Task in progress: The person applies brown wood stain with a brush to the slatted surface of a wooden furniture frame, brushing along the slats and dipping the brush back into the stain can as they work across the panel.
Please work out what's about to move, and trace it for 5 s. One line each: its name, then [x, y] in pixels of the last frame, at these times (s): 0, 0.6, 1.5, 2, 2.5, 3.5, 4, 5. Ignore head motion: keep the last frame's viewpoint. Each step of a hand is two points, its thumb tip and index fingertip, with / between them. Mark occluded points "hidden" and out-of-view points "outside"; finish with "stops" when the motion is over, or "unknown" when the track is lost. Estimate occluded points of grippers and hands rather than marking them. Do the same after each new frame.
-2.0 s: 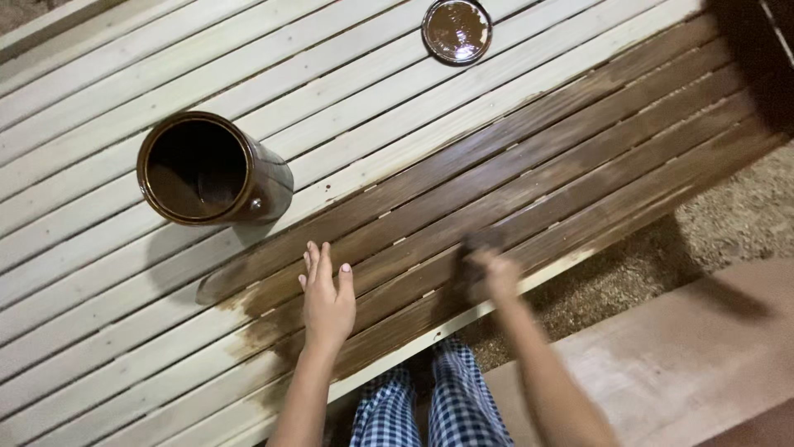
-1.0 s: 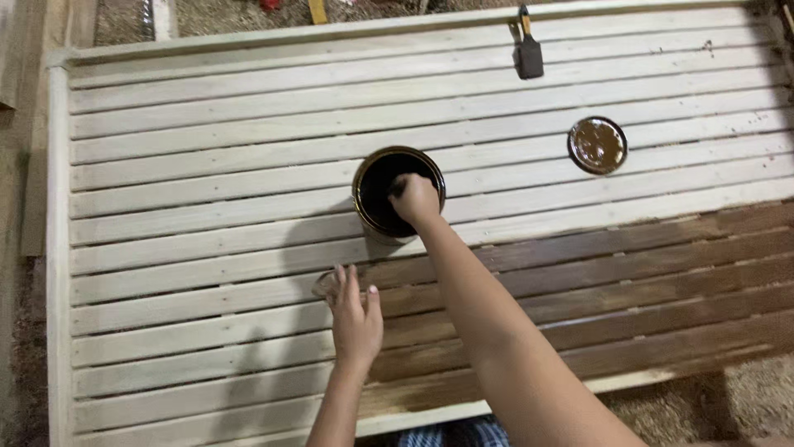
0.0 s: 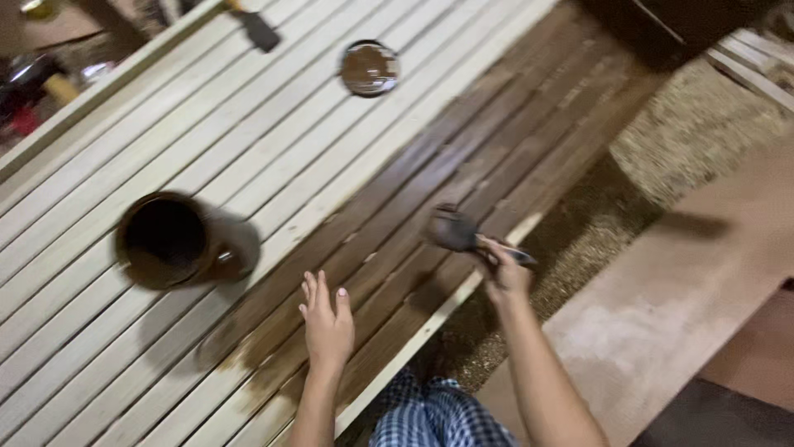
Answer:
stain-soaked paintbrush with yellow and black handle: [474, 240] [539, 267] [550, 254] [510, 291] [520, 298] [460, 365] [455, 333] [532, 239]
left hand: [341, 291]/[320, 272] [435, 308]/[414, 286] [433, 311]/[413, 290] [428, 317]/[407, 296] [416, 322]/[399, 296] [381, 372]/[370, 341] [390, 374]/[374, 344] [406, 372]/[389, 342]
right hand: [488, 237]/[488, 233] [546, 270]/[552, 268] [562, 251]/[565, 255] [525, 290]/[527, 287] [531, 304]/[534, 299] [469, 367]/[467, 369] [449, 334]/[448, 332] [535, 242]/[530, 236]

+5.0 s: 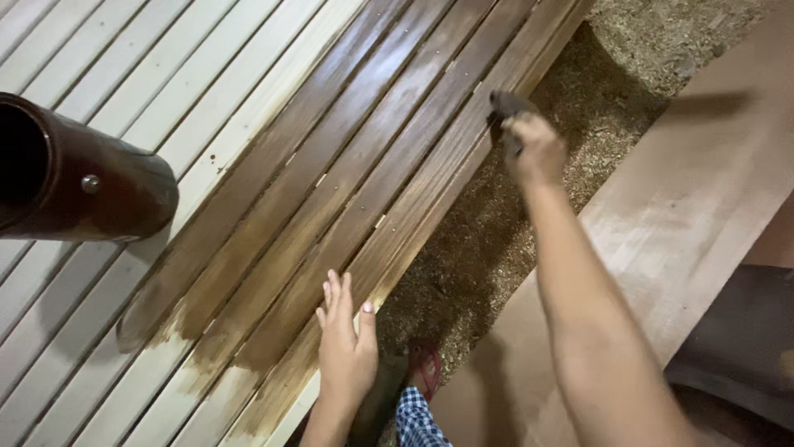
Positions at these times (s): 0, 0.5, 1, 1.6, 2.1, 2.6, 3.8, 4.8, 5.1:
stain-soaked paintbrush with yellow and black handle: [506, 120] [394, 309] outside [359, 414] [426, 327] [416, 338] [441, 253] [259, 366] [351, 273]
left hand: [366, 305]/[344, 275] [291, 358]/[274, 322] [233, 420]/[223, 379] [252, 416]/[242, 374] [248, 417]/[240, 376] [260, 422]/[251, 375] [299, 342]/[282, 307] [149, 386]/[127, 381] [193, 366]/[174, 363]
right hand: [511, 124]/[503, 116] [394, 330]/[391, 320] outside [368, 424]/[365, 429] [443, 333]/[446, 331] [421, 343]/[425, 340] [440, 243]/[452, 238] [265, 381]/[253, 369] [351, 271]/[347, 266]

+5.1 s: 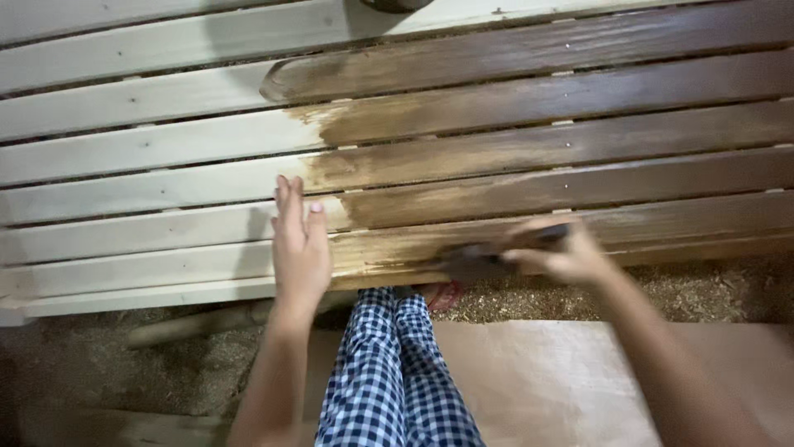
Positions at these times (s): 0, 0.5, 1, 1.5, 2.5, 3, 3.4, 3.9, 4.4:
stain-soaked paintbrush with yellow and black handle: [496, 255] [313, 266] [436, 255] [644, 249] [660, 255] outside [737, 296] outside outside
left hand: [315, 200]/[295, 173] [303, 176]/[283, 143] [370, 213]/[351, 180] [428, 219]/[413, 187] [549, 173]/[530, 141] [693, 218]/[666, 184] [721, 217]/[690, 181] [736, 223]/[705, 187] [751, 235]/[718, 196]
right hand: [500, 255]/[498, 244] [290, 278]/[289, 253] [430, 260]/[428, 243] [657, 252]/[653, 247] [675, 255]/[678, 249] outside [744, 304]/[732, 301] outside outside

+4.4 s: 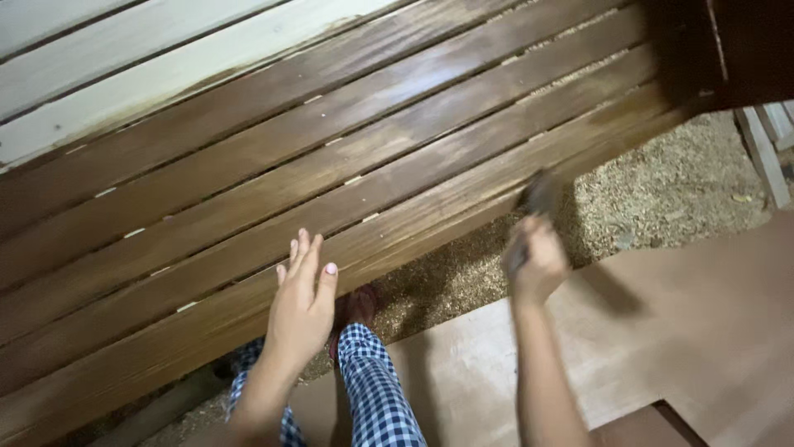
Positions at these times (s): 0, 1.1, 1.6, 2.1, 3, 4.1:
stain-soaked paintbrush with yellow and black handle: [531, 217] [536, 190] [584, 149] [531, 193] [4, 437] outside
left hand: [329, 267]/[315, 235] [354, 252]/[339, 220] [340, 256]/[326, 227] [268, 281]/[256, 249] outside outside
right hand: [526, 222]/[521, 229] [558, 196]/[541, 192] [589, 152]/[582, 136] [549, 203]/[534, 185] [12, 444]/[19, 430] outside

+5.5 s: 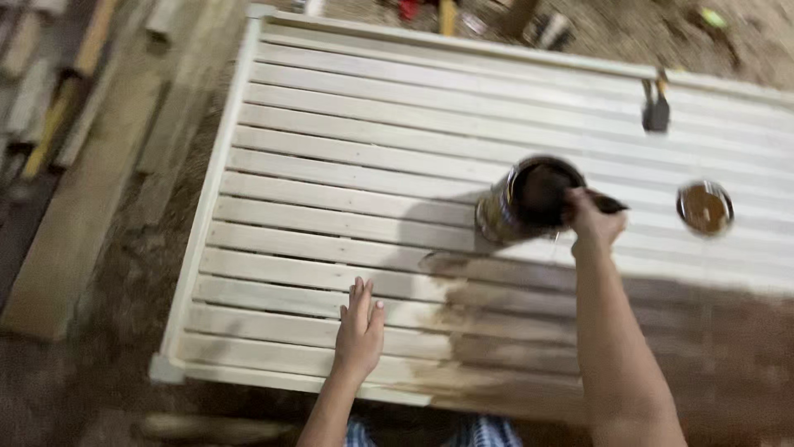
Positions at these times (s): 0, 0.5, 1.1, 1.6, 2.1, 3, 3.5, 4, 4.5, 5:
stain-soaked paintbrush with yellow and black handle: [573, 199] [492, 299] [341, 264] [396, 289] [452, 307] [386, 305] [441, 349] [422, 351] [306, 321] [457, 348]
left hand: [379, 305]/[369, 282] [318, 296]/[314, 276] [239, 284]/[235, 261] [277, 320]/[272, 300] [285, 323]/[282, 302] [280, 318]/[285, 297] [294, 319]/[297, 298] [299, 323]/[300, 303] [282, 328]/[280, 307] [305, 361]/[294, 329]
right hand: [575, 188]/[599, 199] [526, 312]/[509, 305] [361, 247]/[357, 247] [404, 276]/[408, 275] [448, 304]/[455, 305] [386, 318]/[386, 309] [425, 349]/[427, 348] [431, 355]/[432, 356] [316, 317]/[323, 315] [452, 356]/[455, 361]

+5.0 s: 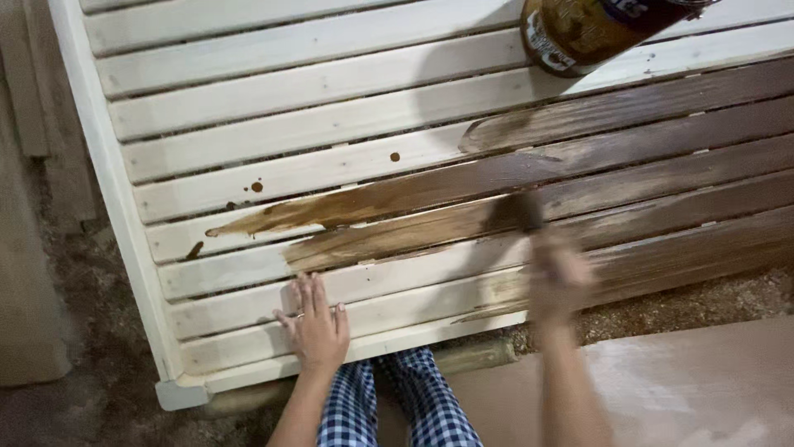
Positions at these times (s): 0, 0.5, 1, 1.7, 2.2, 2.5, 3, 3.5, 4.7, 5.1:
stain-soaked paintbrush with yellow and black handle: [533, 226] [474, 258] [430, 302] [441, 306] [445, 289] [468, 285] [330, 278] [564, 179] outside [631, 158]
left hand: [340, 305]/[310, 274] [336, 309]/[303, 280] [340, 313]/[308, 279] [334, 318]/[302, 285] [334, 321]/[302, 286] [334, 313]/[301, 279] [329, 168]/[319, 120] [360, 119]/[365, 76] [363, 142]/[381, 114] [364, 140]/[382, 112]
right hand: [531, 238]/[533, 242] [490, 267]/[488, 262] [457, 306]/[457, 303] [442, 322]/[447, 324] [429, 310]/[434, 314] [473, 300]/[473, 294] [334, 297]/[328, 280] [536, 183]/[532, 183] outside [658, 183]/[649, 177]

